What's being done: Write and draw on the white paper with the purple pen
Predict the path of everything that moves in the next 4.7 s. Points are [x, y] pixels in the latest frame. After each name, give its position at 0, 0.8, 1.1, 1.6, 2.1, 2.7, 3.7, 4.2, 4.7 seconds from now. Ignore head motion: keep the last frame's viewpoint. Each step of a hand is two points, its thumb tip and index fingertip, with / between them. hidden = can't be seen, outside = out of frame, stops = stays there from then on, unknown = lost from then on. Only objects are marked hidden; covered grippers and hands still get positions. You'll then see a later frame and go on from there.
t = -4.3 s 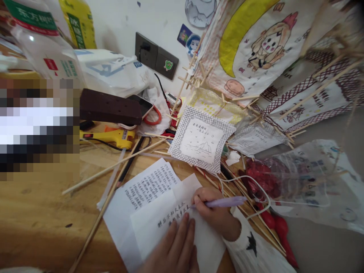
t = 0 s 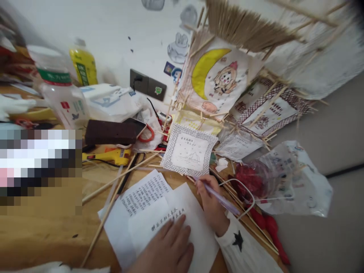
purple pen: [219, 197] [213, 195] [229, 195] [235, 195] [235, 193] [225, 196] hidden hidden [221, 197]
white paper with two lines of handwriting: [172, 234] [175, 227] [187, 205] [191, 195] [190, 196] [183, 204] hidden hidden [179, 194]
left hand: [188, 263]/[191, 249] [172, 187]/[166, 189] [170, 174]/[167, 169] [172, 177]/[162, 173] [173, 179]/[169, 170] [170, 182]/[168, 170] unknown
right hand: [199, 182]/[198, 183] [199, 188]/[197, 183] [214, 180]/[209, 178] [223, 178]/[216, 178] [219, 177]/[213, 176] [211, 180]/[205, 180] unknown

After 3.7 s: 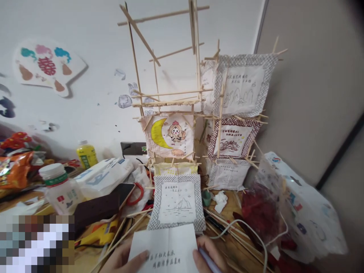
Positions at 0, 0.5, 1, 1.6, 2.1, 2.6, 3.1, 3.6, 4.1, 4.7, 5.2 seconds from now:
purple pen: hidden hidden [219, 258] outside outside outside outside [200, 269] outside outside outside
white paper with two lines of handwriting: hidden hidden [164, 269] outside outside outside outside outside outside outside outside

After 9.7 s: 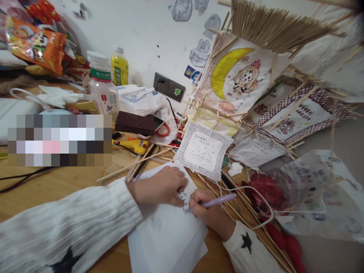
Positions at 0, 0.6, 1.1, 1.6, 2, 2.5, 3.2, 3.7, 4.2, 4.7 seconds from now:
purple pen: [215, 202] [213, 203] [211, 200] [212, 197] [225, 191] [237, 195] [228, 196] [239, 200] [234, 200] [237, 210]
white paper with two lines of handwriting: [168, 219] [168, 220] [168, 220] [168, 220] [170, 208] [169, 196] [177, 177] [192, 178] [182, 198] [176, 210]
left hand: [181, 207]/[180, 195] [181, 207]/[179, 195] [181, 207]/[179, 194] [181, 207]/[179, 195] [177, 176]/[181, 174] [170, 159]/[168, 161] [165, 140]/[163, 141] [174, 144]/[166, 147] [173, 139]/[177, 157] [177, 198]/[183, 176]
right hand: [191, 201]/[199, 210] [190, 201]/[198, 211] [190, 201]/[198, 210] [191, 202]/[198, 209] [205, 183]/[208, 195] [224, 175]/[216, 179] [223, 178]/[216, 170] [222, 181]/[222, 176] [212, 190]/[213, 184] [212, 191]/[203, 190]

